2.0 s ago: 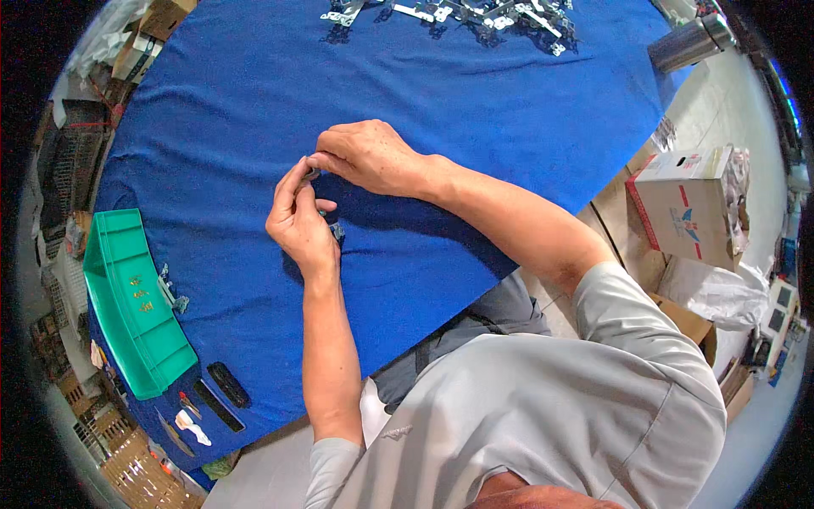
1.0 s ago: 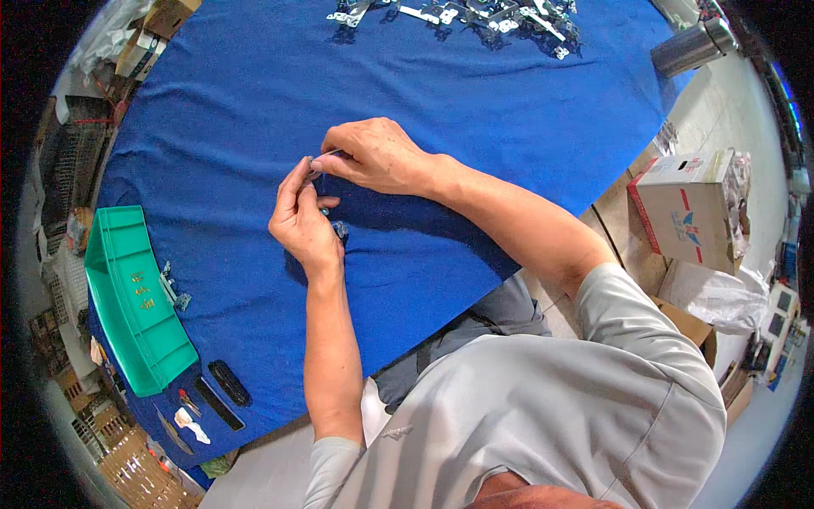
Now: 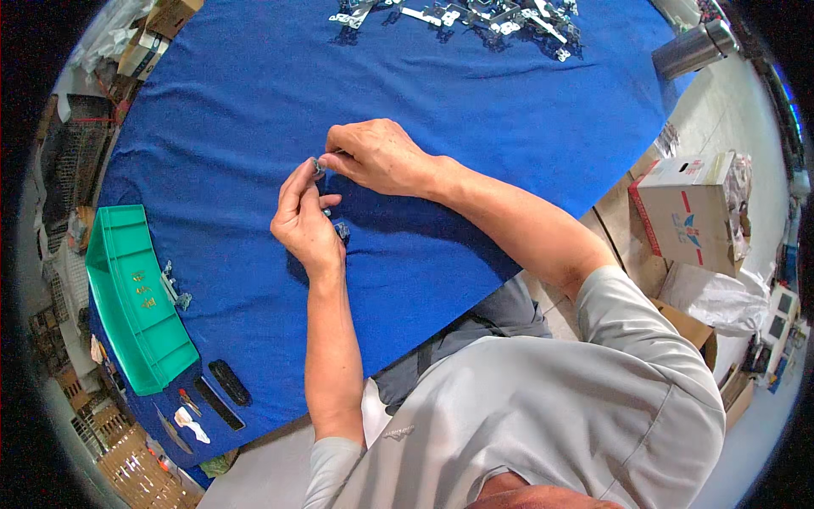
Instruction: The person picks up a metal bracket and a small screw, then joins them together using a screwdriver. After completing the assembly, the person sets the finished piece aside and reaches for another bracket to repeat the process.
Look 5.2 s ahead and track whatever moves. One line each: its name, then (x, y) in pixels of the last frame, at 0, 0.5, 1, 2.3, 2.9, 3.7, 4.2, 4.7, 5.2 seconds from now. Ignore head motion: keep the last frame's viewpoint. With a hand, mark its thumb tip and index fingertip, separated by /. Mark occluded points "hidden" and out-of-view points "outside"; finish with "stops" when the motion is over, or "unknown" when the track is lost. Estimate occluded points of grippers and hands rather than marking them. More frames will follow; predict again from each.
silver metal bracket: (327, 209) (326, 208) (327, 208) (327, 208) (327, 208) (332, 210) (301, 150) (305, 196) (331, 213)
left hand: (309, 179)/(311, 158) (309, 180)/(309, 160) (308, 181)/(306, 159) (309, 179)/(307, 159) (309, 180)/(307, 158) (321, 176)/(286, 150) (255, 191)/(274, 153) (271, 182)/(280, 162) (311, 174)/(313, 162)
right hand: (324, 163)/(337, 152) (326, 162)/(339, 152) (328, 158)/(337, 150) (325, 164)/(343, 158) (329, 161)/(336, 151) (325, 167)/(330, 154) (333, 134)/(352, 134) (336, 122)/(340, 130) (328, 153)/(327, 137)

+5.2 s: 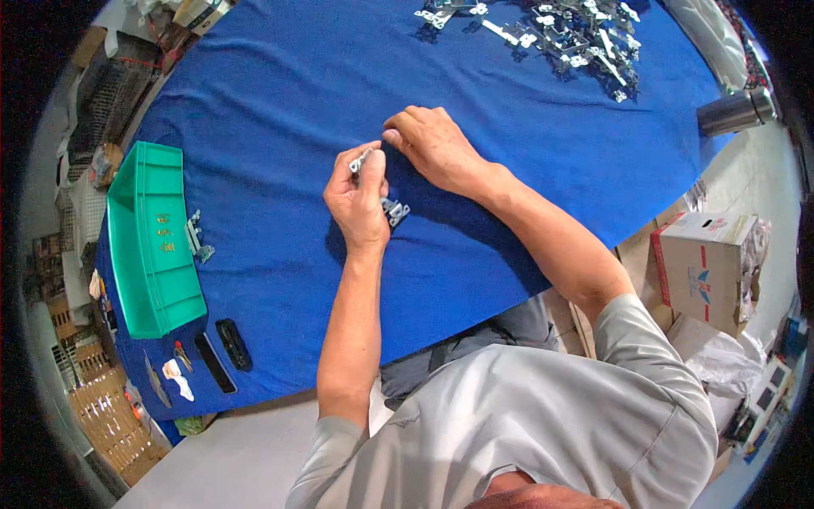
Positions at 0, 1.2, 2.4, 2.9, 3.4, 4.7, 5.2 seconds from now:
left hand: (372, 156)/(374, 145) (367, 155)/(361, 135) (376, 159)/(368, 141) (376, 158)/(367, 141) (379, 156)/(370, 142) stops
right hand: (390, 140)/(392, 125) (394, 143)/(399, 134) (391, 147)/(403, 142) (391, 147)/(406, 144) (394, 145)/(407, 141) (398, 145)/(401, 136) (390, 146)/(408, 143)

